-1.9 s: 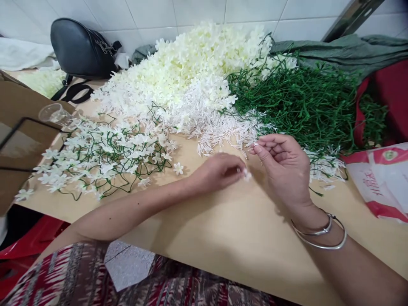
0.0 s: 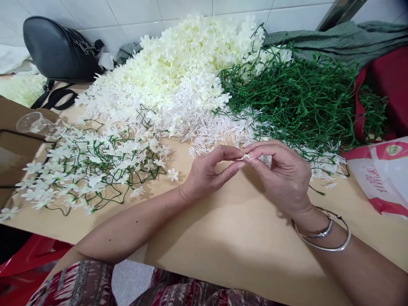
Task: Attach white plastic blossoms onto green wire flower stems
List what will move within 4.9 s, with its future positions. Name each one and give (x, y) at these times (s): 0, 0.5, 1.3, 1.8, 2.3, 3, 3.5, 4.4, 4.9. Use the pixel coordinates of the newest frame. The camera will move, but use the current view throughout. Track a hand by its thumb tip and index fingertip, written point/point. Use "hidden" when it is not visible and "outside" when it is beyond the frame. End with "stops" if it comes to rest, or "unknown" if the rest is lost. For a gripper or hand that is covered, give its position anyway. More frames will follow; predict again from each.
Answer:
green wire stem: hidden hidden hidden hidden (221, 170) (216, 196) (218, 195) (222, 195) (222, 197)
white plastic blossom: (246, 158) (244, 159) (232, 166) (230, 162) (237, 157) (238, 165) (244, 160) (233, 173) (232, 175)
left hand: (245, 166)/(242, 159) (242, 164)/(241, 161) (217, 123)/(221, 117) (230, 96)/(229, 103) (218, 165)/(216, 161) (227, 176)/(227, 163) (222, 173)/(227, 166) (225, 173)/(225, 170) (227, 176)/(226, 174)
right hand: (247, 157)/(246, 162) (246, 158)/(245, 164) (234, 165)/(235, 169) (232, 162)/(233, 165) (236, 158)/(238, 159) (235, 163)/(238, 165) (241, 160)/(242, 162) (230, 172)/(234, 172) (227, 175)/(233, 175)

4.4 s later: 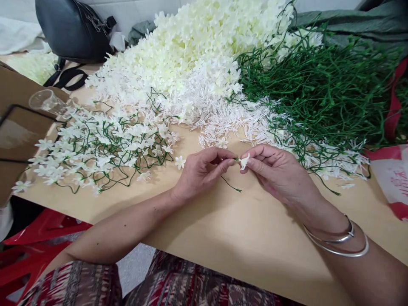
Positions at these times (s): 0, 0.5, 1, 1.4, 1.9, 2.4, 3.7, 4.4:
green wire stem: (229, 184) (230, 186) (225, 191) (229, 190) (228, 188) (227, 188) (225, 189) (229, 194)
left hand: (235, 161)/(234, 159) (237, 165)/(236, 163) (235, 167)/(232, 168) (239, 164)/(236, 165) (241, 164)/(237, 164) (237, 163)/(232, 167) (236, 165)/(230, 169) (236, 168)/(231, 172)
right hand: (241, 160)/(245, 161) (237, 164)/(243, 164) (233, 167)/(240, 168) (237, 162)/(243, 163) (240, 161)/(245, 162) (232, 162)/(240, 163) (233, 165)/(239, 165) (248, 148)/(247, 146)

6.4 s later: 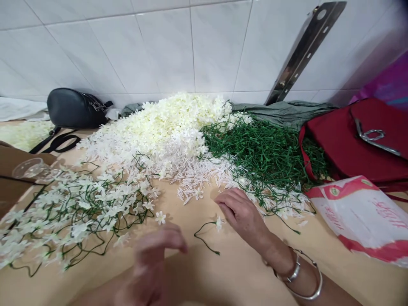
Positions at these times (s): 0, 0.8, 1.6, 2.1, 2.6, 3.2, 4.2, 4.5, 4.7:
white plastic blossom: (161, 218) (161, 218) (161, 218) (161, 218) (181, 209) (205, 199) (215, 198) (221, 202) (222, 201)
right hand: (219, 201)/(215, 204) (219, 202)/(214, 204) (220, 202)/(215, 205) (220, 202)/(215, 205) (221, 202)/(216, 205) (229, 194)/(227, 196) (224, 206)/(225, 211) (225, 204)/(229, 211) (227, 203)/(230, 212)

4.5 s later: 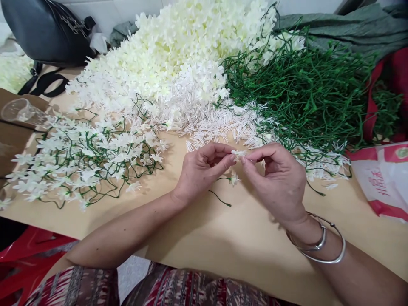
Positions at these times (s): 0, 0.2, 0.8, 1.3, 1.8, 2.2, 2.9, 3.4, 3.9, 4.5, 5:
green wire stem: (217, 196) (217, 196) (217, 196) (217, 196) (217, 196) (218, 189) (221, 175) (219, 165) (223, 167) (203, 153) (207, 153)
white plastic blossom: (233, 179) (233, 179) (233, 179) (233, 179) (233, 179) (233, 179) (213, 147) (209, 149) (209, 149) (212, 148) (214, 149)
white plastic blossom: (238, 156) (239, 155) (242, 153) (241, 154) (243, 156) (284, 134) (260, 145) (243, 160) (232, 166) (224, 173) (222, 170)
left hand: (243, 159)/(234, 155) (241, 159)/(237, 156) (234, 156)/(235, 154) (232, 157)/(236, 156) (237, 160)/(240, 159) (232, 215)/(231, 206) (222, 177)/(223, 179) (219, 168)/(221, 167) (224, 170)/(221, 168) (222, 173)/(218, 174) (221, 172)/(217, 175)
right hand: (242, 159)/(247, 166) (244, 158)/(248, 167) (240, 154)/(247, 140) (241, 155)/(240, 148) (243, 153)/(242, 154) (275, 136)/(284, 137) (253, 143)/(254, 146) (238, 160)/(240, 161) (229, 167)/(230, 169) (220, 170)/(227, 177) (220, 169)/(227, 174)

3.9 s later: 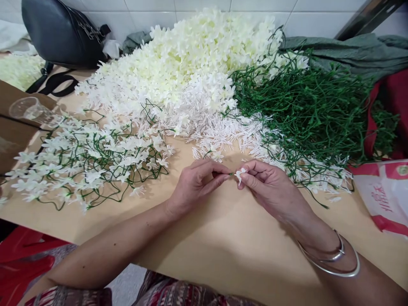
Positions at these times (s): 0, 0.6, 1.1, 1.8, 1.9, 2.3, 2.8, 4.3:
green wire stem: (229, 174) (210, 158) (214, 157) (212, 158) (213, 158) (211, 156) (208, 152) (208, 155)
white plastic blossom: (240, 174) (231, 181) (229, 178) (235, 178) (236, 178) (229, 183) (234, 179) (237, 183)
left hand: (232, 178)/(229, 176) (230, 181)/(225, 182) (228, 180)/(224, 182) (230, 179)/(228, 179) (230, 179)/(227, 180) (226, 180)/(226, 183) (225, 177)/(224, 180) (226, 182)/(228, 186)
right hand: (237, 175)/(237, 177) (228, 178)/(234, 185) (228, 176)/(233, 182) (234, 177)/(236, 174) (233, 177)/(235, 176) (229, 182)/(233, 185) (326, 150)/(302, 159) (389, 139)/(355, 144)

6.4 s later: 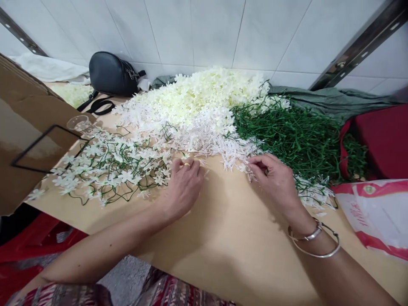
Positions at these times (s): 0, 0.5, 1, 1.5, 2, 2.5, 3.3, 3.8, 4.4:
white plastic blossom: hidden hidden hidden hidden (246, 155) (247, 157) (249, 164) stops
left hand: (196, 175)/(200, 176) (187, 173)/(190, 174) (222, 175)/(228, 171) (240, 160)/(240, 160) (246, 155)/(243, 155) (246, 156)/(244, 155) (251, 164)/(250, 164) (255, 168)/(250, 164) (255, 168)/(248, 167)
right hand: (251, 164)/(247, 163) (256, 159)/(258, 157) (257, 161)/(259, 163) (259, 159)/(257, 160) (251, 161)/(254, 164) (251, 165)/(252, 167) (251, 164)/(252, 163) (249, 165)/(250, 166) (249, 167)/(248, 161)

